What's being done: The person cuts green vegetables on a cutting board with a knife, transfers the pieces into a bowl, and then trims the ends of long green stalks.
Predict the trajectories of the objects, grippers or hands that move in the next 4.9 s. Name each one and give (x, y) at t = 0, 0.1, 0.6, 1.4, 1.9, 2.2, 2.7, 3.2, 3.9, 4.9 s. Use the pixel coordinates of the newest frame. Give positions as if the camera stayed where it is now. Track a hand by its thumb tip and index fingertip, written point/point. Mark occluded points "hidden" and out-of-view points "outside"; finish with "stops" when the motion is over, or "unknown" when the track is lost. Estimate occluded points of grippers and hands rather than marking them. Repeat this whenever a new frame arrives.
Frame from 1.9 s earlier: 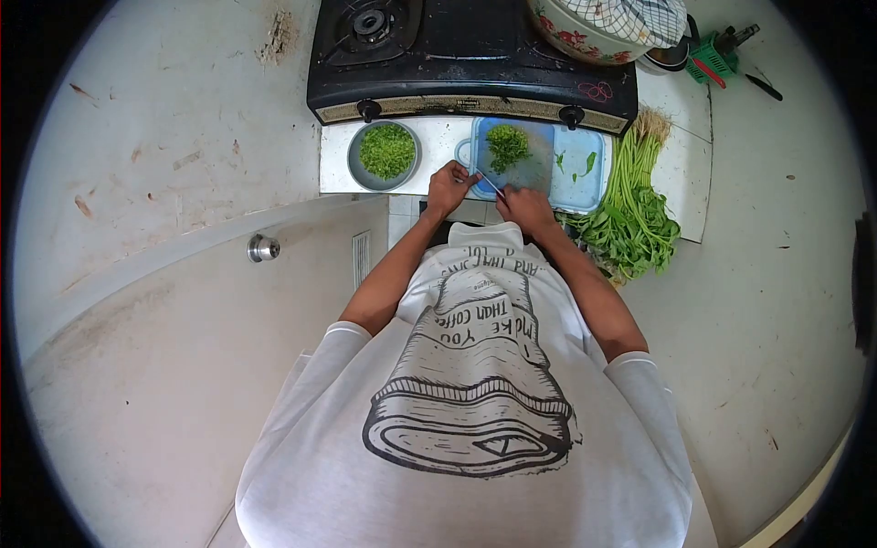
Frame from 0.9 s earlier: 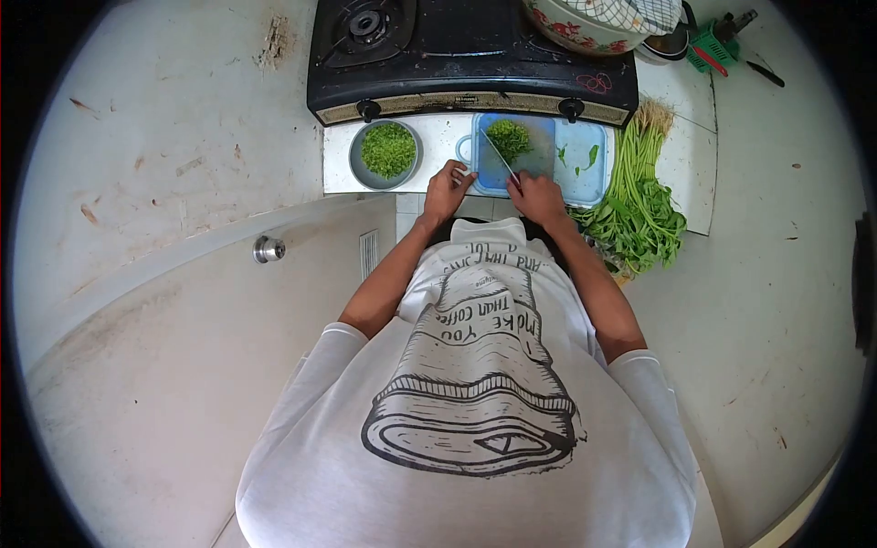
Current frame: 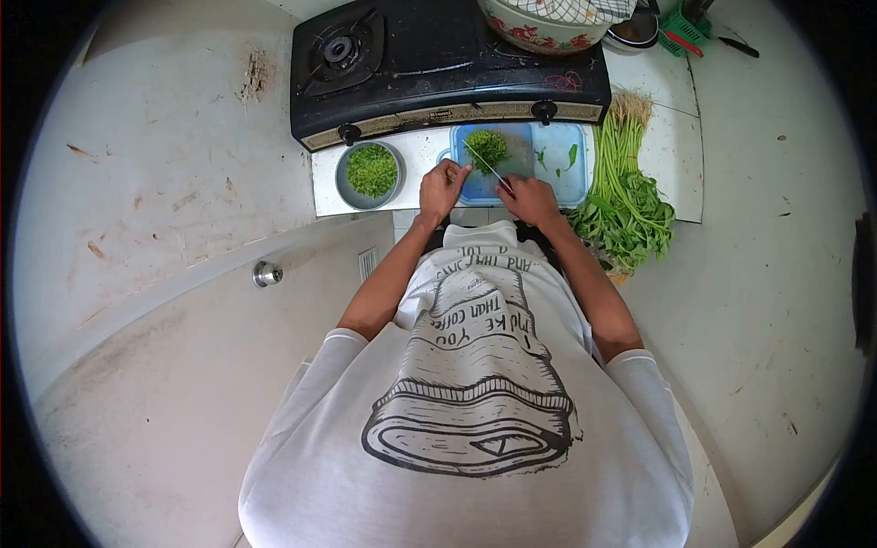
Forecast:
red-handled kitchen knife: (496, 175) (496, 173) (499, 173) (509, 157) (510, 171) (503, 184) (511, 176) (509, 191) (508, 168) (507, 175)
left hand: (468, 168)/(457, 171) (465, 168)/(457, 162) (480, 181)/(481, 151) (479, 182)/(461, 139) (471, 198)/(453, 156) (474, 189)/(441, 149) (464, 186)/(455, 174) (464, 196)/(456, 162) (464, 201)/(454, 167) (456, 180)/(447, 157)
right hand: (498, 189)/(512, 190) (500, 187)/(515, 188) (509, 184)/(519, 175) (509, 170)/(521, 180) (513, 182)/(526, 186) (510, 196)/(522, 198) (519, 189)/(529, 194) (523, 207)/(536, 208) (522, 178)/(534, 177) (510, 185)/(521, 186)

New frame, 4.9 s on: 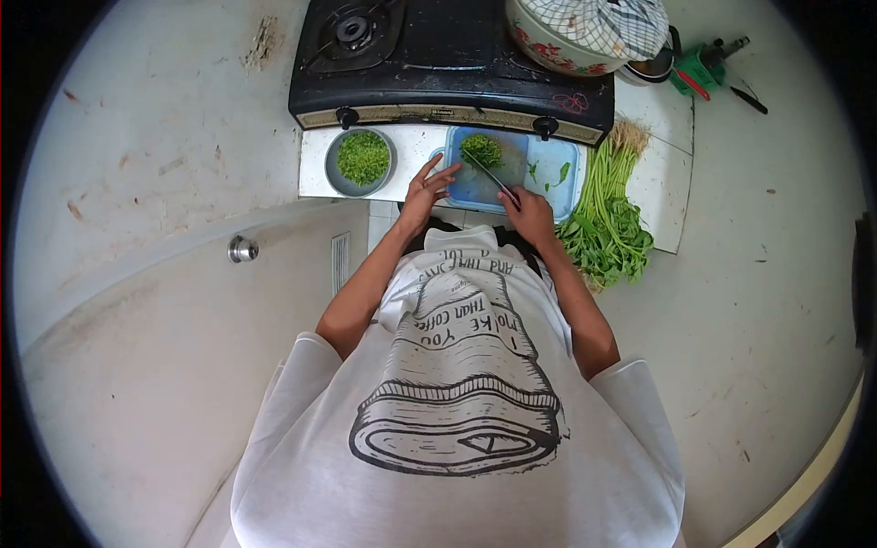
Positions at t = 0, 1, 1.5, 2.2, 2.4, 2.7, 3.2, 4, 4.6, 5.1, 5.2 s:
red-handled kitchen knife: (499, 184) (565, 249) (565, 244) (574, 246) (613, 241) (645, 205) (635, 187) (630, 176) (636, 198) (635, 224) (637, 223)
small bunch of loose green leaves: (559, 173) (553, 186) (553, 189) (557, 175) (578, 191) (594, 199) (581, 179) (575, 184) (592, 194) (593, 220) (596, 220)
left hand: (448, 181)/(442, 156) (553, 178)/(564, 186) (552, 185)/(556, 185) (561, 186)/(564, 186) (581, 187)/(582, 185) (594, 194)/(595, 192) (582, 170)/(585, 169) (580, 180)/(581, 178) (561, 175)/(568, 171) (535, 177)/(544, 176) (548, 181)/(553, 179)
right hand: (501, 194)/(510, 196) (560, 264)/(557, 270) (559, 259)/(551, 268) (569, 259)/(561, 266) (594, 245)/(586, 253) (609, 202)/(616, 204) (596, 190)/(605, 193) (593, 178)/(602, 188) (602, 194)/(610, 205) (603, 220)/(610, 228) (605, 219)/(611, 229)

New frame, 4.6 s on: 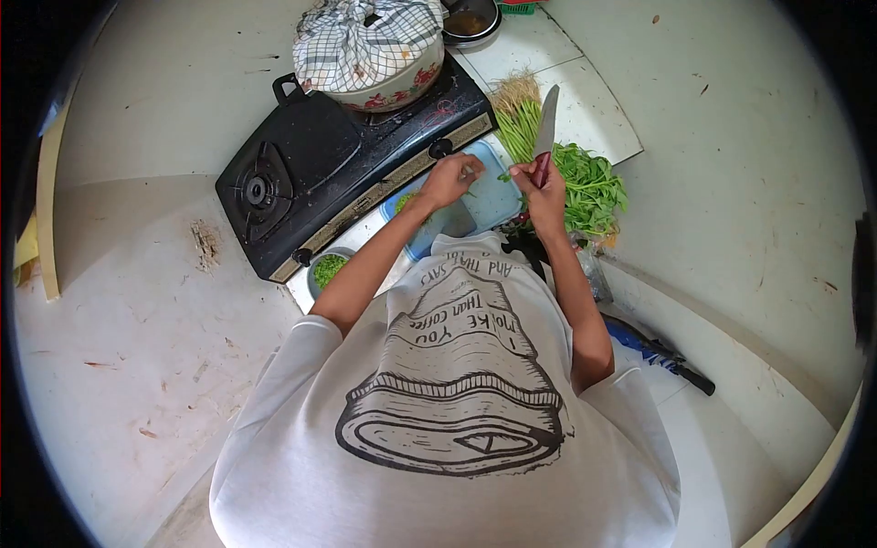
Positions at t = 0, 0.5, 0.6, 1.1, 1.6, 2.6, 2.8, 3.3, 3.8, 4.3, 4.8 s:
red-handled kitchen knife: (544, 145) (564, 167) (563, 165) (533, 145) (522, 142) (436, 156) (421, 170) (430, 209) (443, 239) stops
small bunch of loose green leaves: (504, 177) (524, 196) (525, 194) (497, 183) (491, 187) (441, 213) (428, 227) (406, 240) (411, 238) stops
left hand: (477, 179)/(481, 171) (468, 194)/(475, 186) (477, 190)/(482, 184) (486, 176)/(490, 170) (486, 179)/(486, 175) (431, 206)/(431, 198) (421, 222)/(422, 214) (401, 250)/(399, 243) (410, 246)/(409, 244) stops
right hand: (513, 169)/(528, 171) (534, 188)/(546, 189) (533, 187)/(546, 189) (506, 175)/(520, 176) (498, 171)/(510, 174) (431, 195)/(445, 188) (422, 210)/(435, 201) (440, 233)/(454, 227) (455, 250)/(469, 243) stops

